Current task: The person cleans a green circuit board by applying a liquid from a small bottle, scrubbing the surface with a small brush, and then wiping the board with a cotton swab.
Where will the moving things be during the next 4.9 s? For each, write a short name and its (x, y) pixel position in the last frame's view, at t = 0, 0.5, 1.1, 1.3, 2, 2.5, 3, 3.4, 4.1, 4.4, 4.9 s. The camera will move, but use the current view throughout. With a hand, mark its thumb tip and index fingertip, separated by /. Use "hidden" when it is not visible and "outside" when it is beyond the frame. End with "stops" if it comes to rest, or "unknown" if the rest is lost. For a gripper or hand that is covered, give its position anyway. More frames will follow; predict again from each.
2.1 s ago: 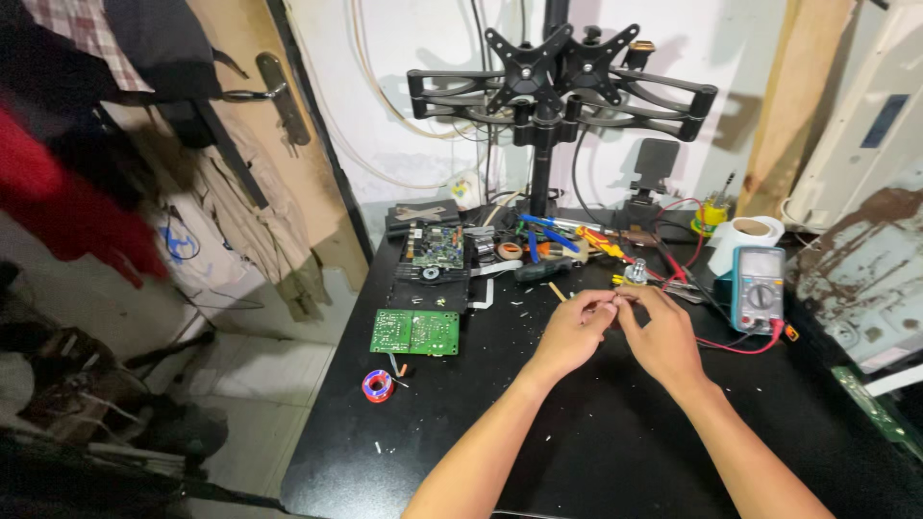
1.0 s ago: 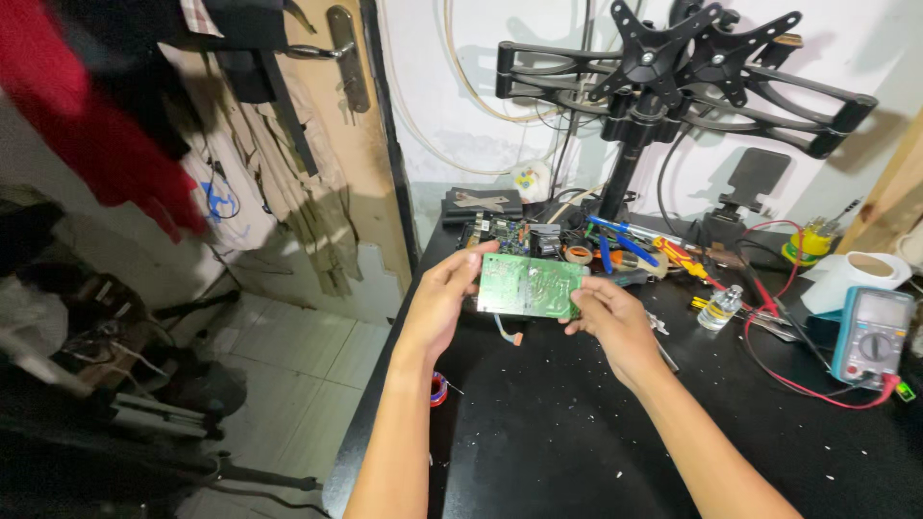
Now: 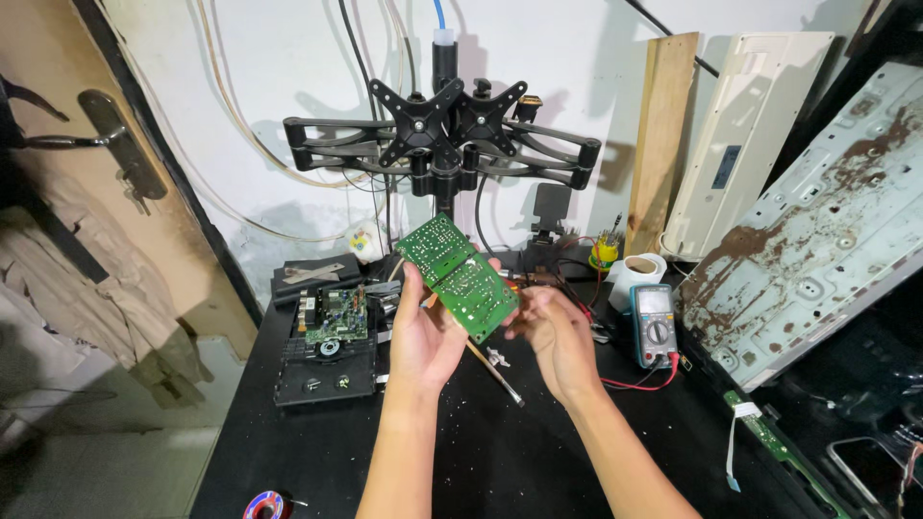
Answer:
green circuit board: (457, 277) (441, 283) (437, 287) (441, 287) (456, 285) (470, 286) (473, 289) (453, 291) stops
small clear spray bottle: (546, 328) (545, 325) (540, 278) (520, 286) (562, 260) (523, 284) (525, 280) (584, 261) (582, 268) (588, 277) (581, 271)
left hand: (404, 265)/(465, 247) (398, 256)/(461, 240) (403, 258)/(462, 258) (406, 260)/(454, 261) (415, 260)/(474, 266) (433, 263)/(476, 265) (441, 265)/(480, 267) (409, 260)/(472, 260) stops
right hand: (542, 300)/(525, 298) (528, 331)/(554, 302) (507, 271)/(507, 265) (484, 289)/(484, 277) (538, 253)/(531, 265) (496, 287)/(499, 278) (506, 286)/(508, 293) (568, 259)/(563, 270) (598, 244)/(581, 233) (604, 227)/(580, 246) (597, 239)/(572, 226)

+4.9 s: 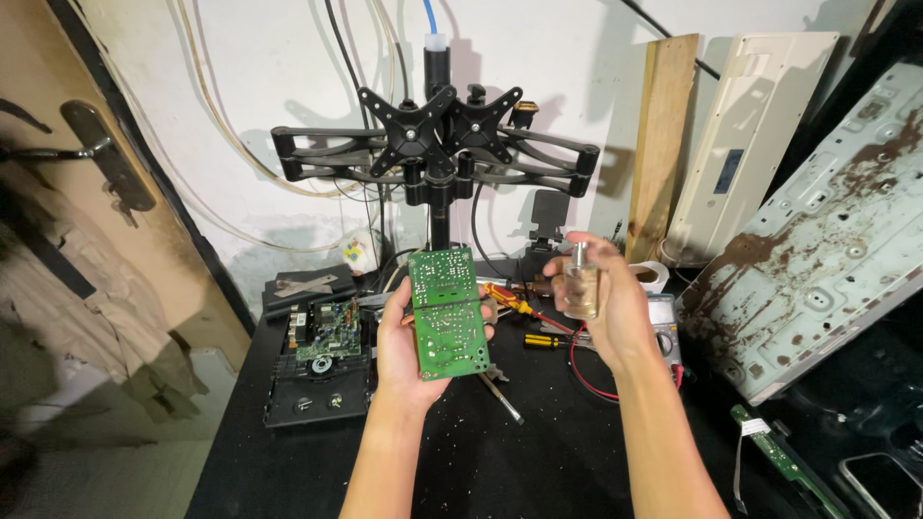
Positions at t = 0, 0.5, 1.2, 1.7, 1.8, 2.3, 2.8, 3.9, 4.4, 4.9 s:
green circuit board: (447, 313) (451, 313) (447, 313) (445, 311) (443, 310) (434, 308) (437, 308) (426, 307) (462, 322) (486, 330)
small clear spray bottle: (580, 284) (534, 306) (543, 306) (541, 310) (540, 311) (527, 318) (512, 326) (516, 321) (532, 310) (550, 298)
left hand: (406, 280)/(464, 275) (408, 278)/(467, 277) (403, 279)/(464, 279) (400, 280)/(458, 278) (398, 281)/(456, 277) (391, 280)/(442, 270) (391, 282)/(445, 275) (377, 281)/(431, 264) (421, 285)/(481, 285) (454, 291)/(506, 292)
right hand: (595, 251)/(569, 237) (540, 272)/(511, 292) (535, 296)/(530, 311) (529, 300)/(525, 318) (527, 300)/(525, 319) (507, 314)/(509, 326) (494, 324)/(497, 333) (495, 319)/(501, 327) (511, 298)/(513, 309) (531, 284)/(527, 297)

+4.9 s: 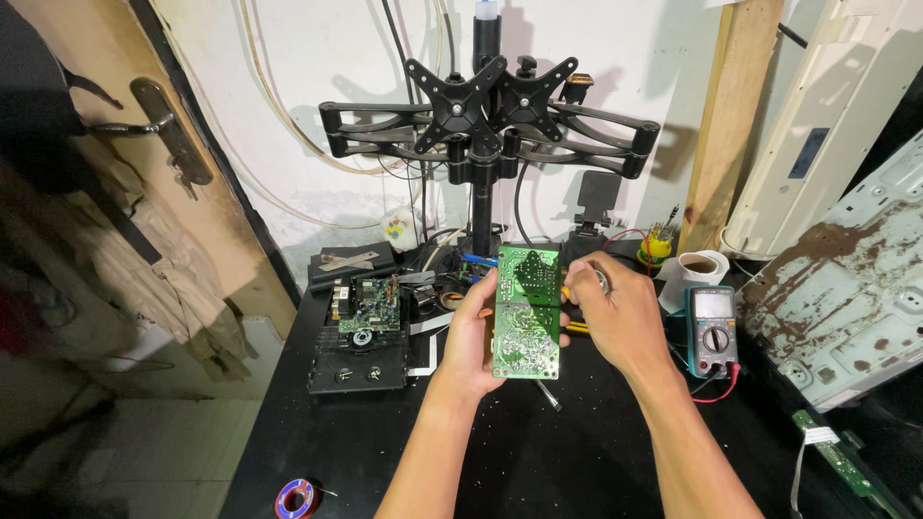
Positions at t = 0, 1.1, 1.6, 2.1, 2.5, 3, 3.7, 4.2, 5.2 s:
green circuit board: (526, 311) (530, 318) (516, 309) (505, 301) (471, 289) (474, 290) (461, 282) (452, 279) (454, 286)
small clear spray bottle: (596, 283) (587, 286) (589, 287) (581, 277) (556, 308) (559, 314) (550, 316) stops
small wooden-handled brush: (545, 391) (545, 391) (545, 391) (545, 391) (545, 391) (545, 391) (553, 363) (640, 262) hidden
left hand: (495, 269)/(550, 274) (499, 272)/(552, 280) (481, 266)/(537, 273) (464, 263)/(522, 265) (428, 262)/(475, 247) (432, 260)/(481, 249) (417, 255)/(471, 236) (407, 252)/(462, 233) (404, 255)/(462, 238)
right hand: (577, 267)/(571, 280) (591, 256)/(581, 287) (591, 256)/(580, 287) (582, 264)/(571, 270) (541, 317)/(554, 296) (540, 325)/(555, 293) (537, 384)/(544, 364) (548, 302)/(541, 294) (503, 318)/(500, 311)

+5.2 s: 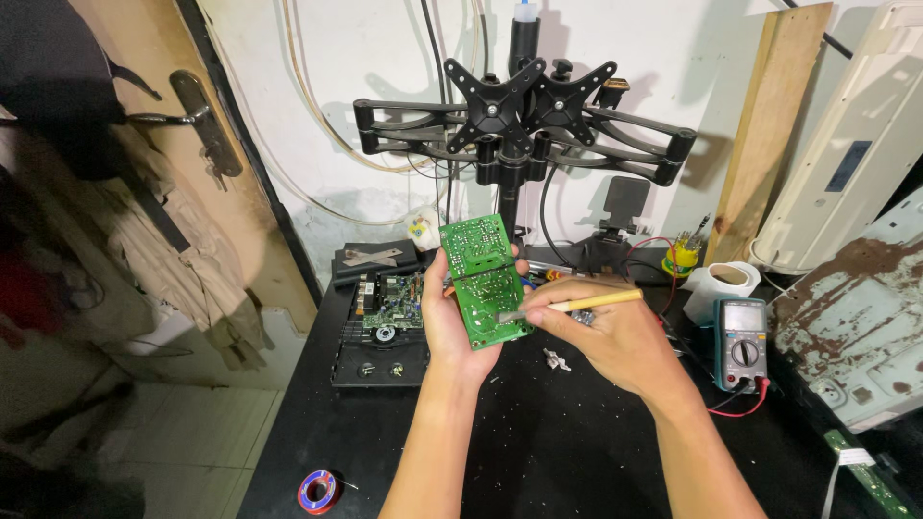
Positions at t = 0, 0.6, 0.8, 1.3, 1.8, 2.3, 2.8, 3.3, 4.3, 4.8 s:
small wooden-handled brush: (571, 304) (562, 304) (557, 309) (557, 311) (552, 311) (554, 313) (551, 312) (554, 317) (555, 313) (565, 308)
left hand: (439, 248)/(497, 234) (446, 251)/(498, 239) (443, 252)/(496, 239) (445, 252)/(497, 238) (446, 252)/(499, 239) (442, 254)/(495, 241) (441, 253)/(494, 242) (442, 256)/(493, 243) (440, 255)/(490, 242) (422, 259)/(475, 237)

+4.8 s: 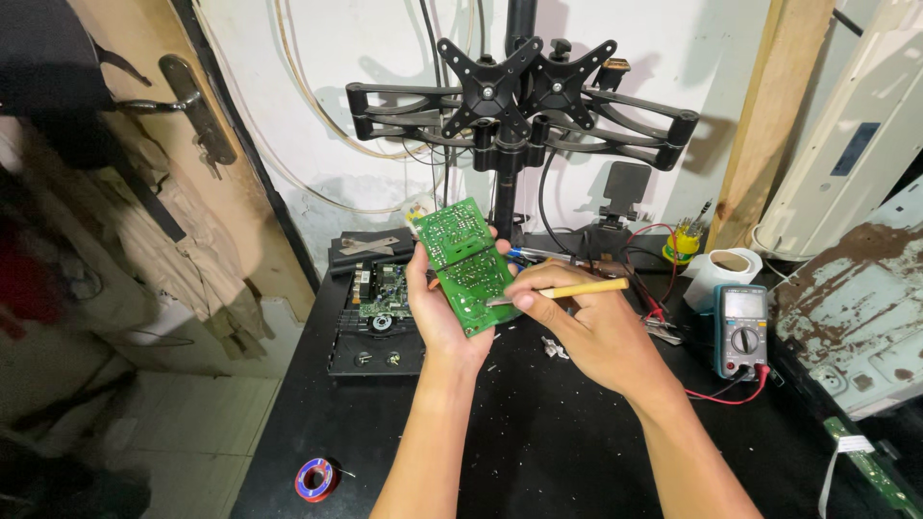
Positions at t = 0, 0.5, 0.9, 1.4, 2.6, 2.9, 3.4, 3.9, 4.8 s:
green circuit board: (467, 267) (473, 266) (479, 267) (480, 268) (479, 270) (482, 270) (490, 271) (496, 273) (484, 271)
small wooden-handled brush: (558, 293) (554, 287) (555, 282) (551, 281) (561, 278) (570, 271) (576, 271) (575, 274) (567, 293)
left hand: (418, 246)/(472, 222) (426, 239)/(484, 220) (433, 240)/(487, 223) (438, 241)/(488, 223) (434, 242)/(488, 226) (436, 239)/(490, 223) (445, 240)/(499, 227) (452, 240)/(505, 229) (440, 250)/(496, 229)
right hand: (520, 301)/(516, 296) (516, 310)/(514, 304) (517, 303)/(514, 300) (515, 302)/(514, 297) (524, 298)/(522, 295) (530, 289)/(532, 279) (534, 281)/(535, 271) (531, 283)/(534, 273) (520, 284)/(529, 281)

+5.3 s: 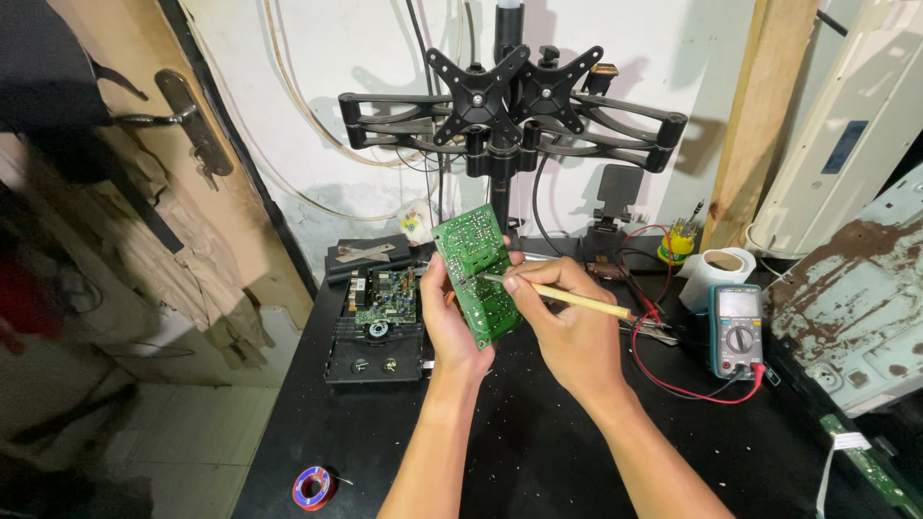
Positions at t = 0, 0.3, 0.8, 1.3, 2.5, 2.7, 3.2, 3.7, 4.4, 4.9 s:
small wooden-handled brush: (558, 294) (562, 296) (545, 304) (549, 294) (549, 294) (555, 291) (546, 299) (542, 304) (551, 295) (538, 307)
right hand: (512, 282)/(519, 281) (515, 280)/(520, 279) (501, 297)/(512, 290) (508, 288)/(513, 278) (510, 293)/(509, 277) (512, 286)/(514, 271) (501, 299)/(505, 286) (497, 303)/(501, 288) (510, 293)/(511, 276) (493, 310)/(497, 298)

